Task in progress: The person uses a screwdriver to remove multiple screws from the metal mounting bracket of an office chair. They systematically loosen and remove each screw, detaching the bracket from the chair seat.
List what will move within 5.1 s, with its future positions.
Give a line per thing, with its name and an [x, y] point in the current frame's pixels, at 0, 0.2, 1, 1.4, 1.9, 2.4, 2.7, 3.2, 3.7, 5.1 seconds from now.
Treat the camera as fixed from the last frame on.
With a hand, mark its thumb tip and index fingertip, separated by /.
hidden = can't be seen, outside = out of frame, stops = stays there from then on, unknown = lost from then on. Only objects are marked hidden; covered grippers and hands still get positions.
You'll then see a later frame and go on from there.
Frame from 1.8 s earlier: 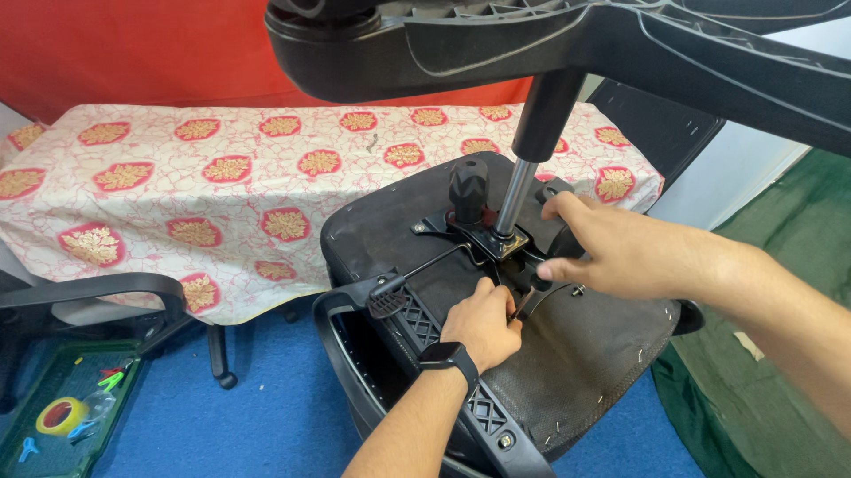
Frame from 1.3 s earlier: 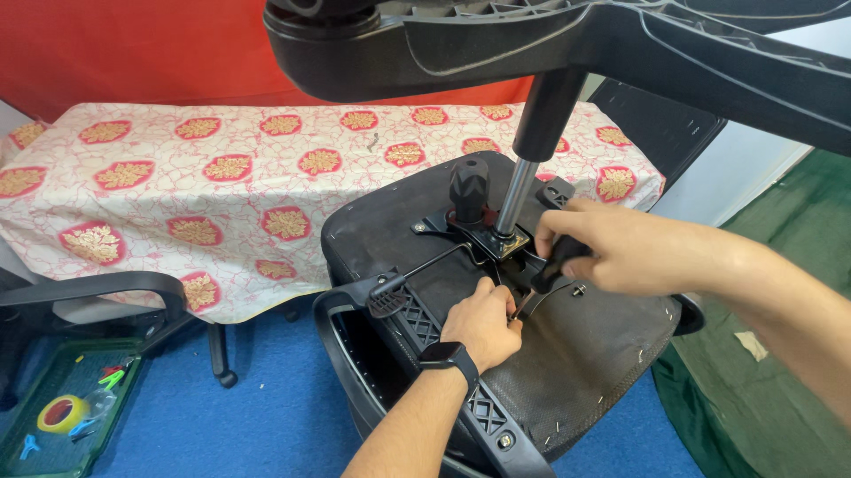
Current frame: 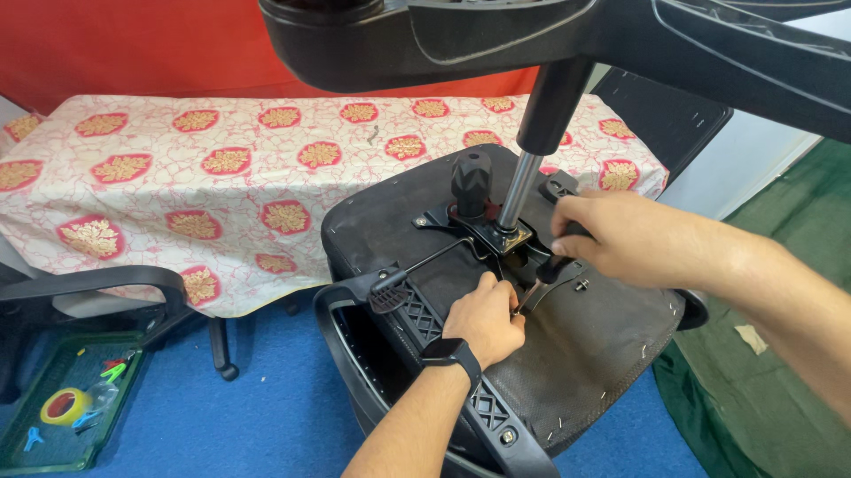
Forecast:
black-handled screwdriver: [552, 267] [549, 265] [585, 240] [599, 250] [573, 268] [565, 266] [558, 265] [556, 267] [552, 267] [549, 276]
right hand: [559, 252]/[564, 238] [549, 271]/[535, 205] [599, 207]/[608, 212] [611, 219]/[614, 216] [578, 248]/[584, 243] [567, 251]/[573, 221] [563, 244]/[584, 226] [561, 265]/[545, 250] [556, 278]/[531, 246] [550, 272]/[553, 256]

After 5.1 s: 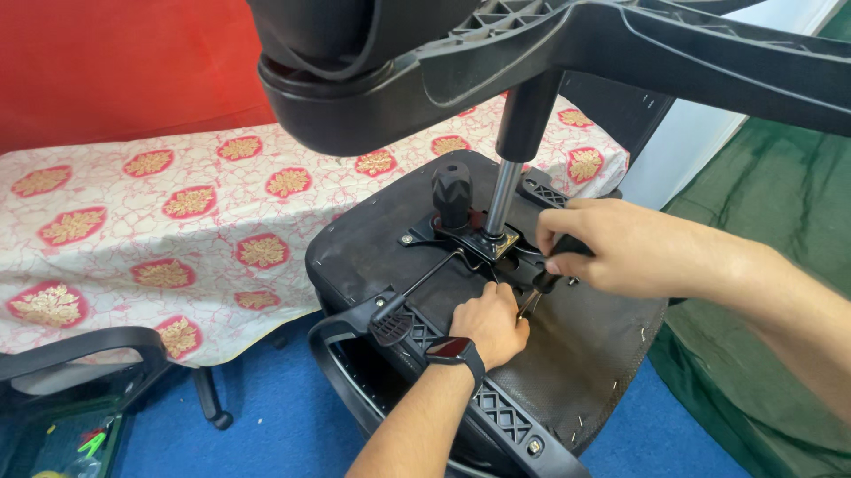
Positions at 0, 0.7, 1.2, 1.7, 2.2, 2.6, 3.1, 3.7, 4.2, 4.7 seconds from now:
left hand: [523, 321]/[502, 303] [521, 325]/[501, 299] [521, 324]/[502, 300] [517, 326]/[510, 305] [525, 326]/[516, 311] [529, 324]/[517, 310] [531, 323]/[515, 313] [525, 318]/[514, 303] [528, 319]/[521, 306] [529, 318]/[520, 309]
right hand: [551, 272]/[550, 256] [552, 254]/[576, 229] [566, 270]/[578, 252] [562, 301]/[532, 279] [561, 278]/[533, 228] [574, 277]/[542, 258] [576, 283]/[549, 267] [558, 256]/[567, 214] [569, 262]/[570, 239] [565, 281]/[529, 247]

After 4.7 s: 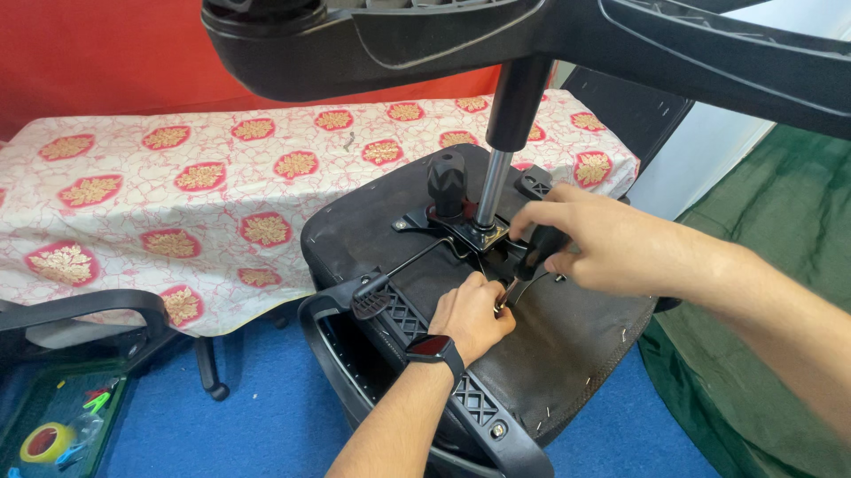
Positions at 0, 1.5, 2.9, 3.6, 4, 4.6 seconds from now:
right hand: [532, 273]/[501, 237] [549, 246]/[578, 223] [536, 260]/[505, 223] [525, 280]/[504, 255] [545, 275]/[510, 238] [542, 244]/[552, 238]

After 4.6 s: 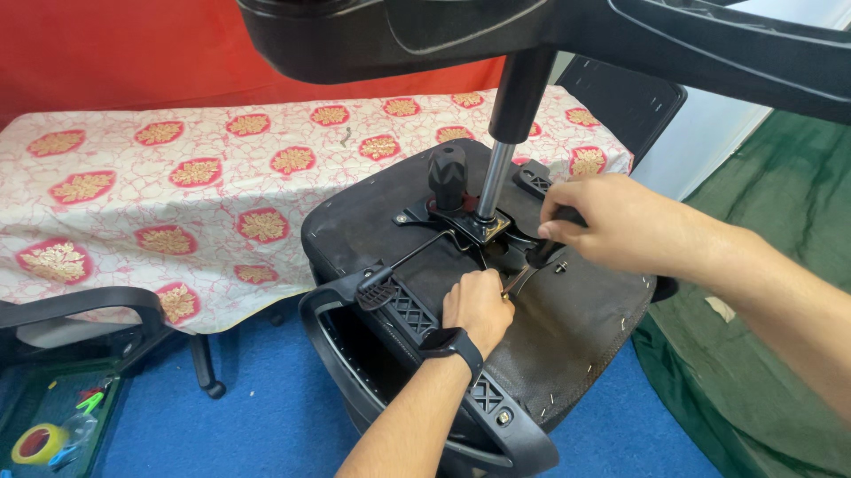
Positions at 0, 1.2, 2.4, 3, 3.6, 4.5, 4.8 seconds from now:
right hand: [545, 234]/[554, 228] [562, 236]/[559, 205] [541, 244]/[551, 226] [535, 247]/[530, 223] [532, 236]/[553, 191] [534, 254]/[525, 196] [547, 271]/[525, 251]

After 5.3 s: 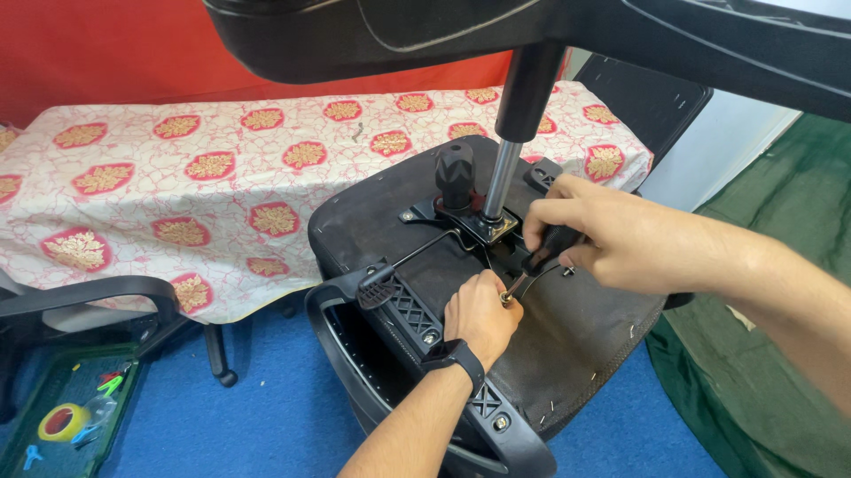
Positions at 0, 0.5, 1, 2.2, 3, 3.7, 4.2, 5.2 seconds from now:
right hand: [553, 270]/[528, 252] [555, 264]/[537, 235] [540, 260]/[527, 234] [556, 261]/[522, 218] [535, 231]/[562, 207] [550, 257]/[532, 230] [540, 249]/[543, 234] [535, 239]/[544, 223]

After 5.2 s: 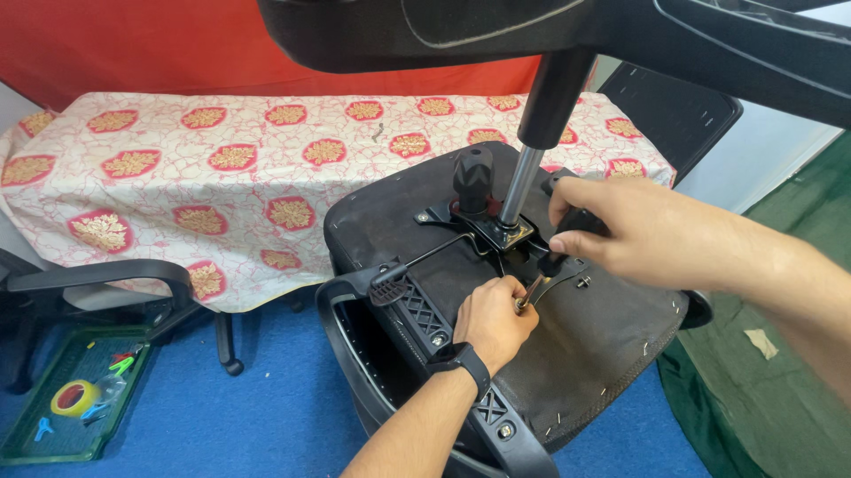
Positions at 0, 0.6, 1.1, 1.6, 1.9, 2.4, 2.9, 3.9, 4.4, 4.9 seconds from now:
black-handled screwdriver: [553, 260] [658, 243] [682, 234] [628, 228] [634, 229] [643, 215] [630, 212] [513, 218] [471, 241] [455, 256]
small metal screw: [520, 307] [549, 296] [574, 287] [574, 287] [574, 287] [574, 287] [574, 287] [574, 287] [574, 287] hidden
black office chair with metal bracket: [503, 259] [503, 259] [503, 259] [503, 259] [503, 259] [503, 257] [497, 258] [490, 261] [491, 272] [492, 274]
left hand: [529, 307]/[520, 300] [552, 318]/[550, 304] [552, 303]/[546, 291] [496, 314]/[479, 328] [495, 316]/[483, 329] [520, 316]/[508, 326] [561, 347]/[542, 338] [407, 317]/[412, 304] [417, 333]/[412, 325] [458, 368]/[454, 370]
right hand: [551, 246]/[561, 230] [695, 222]/[697, 216] [730, 218]/[733, 211] [665, 212]/[668, 200] [673, 211]/[675, 203] [688, 199]/[692, 185] [679, 195]/[685, 181] [552, 203]/[571, 187] [485, 231]/[506, 212] [467, 245]/[476, 228]

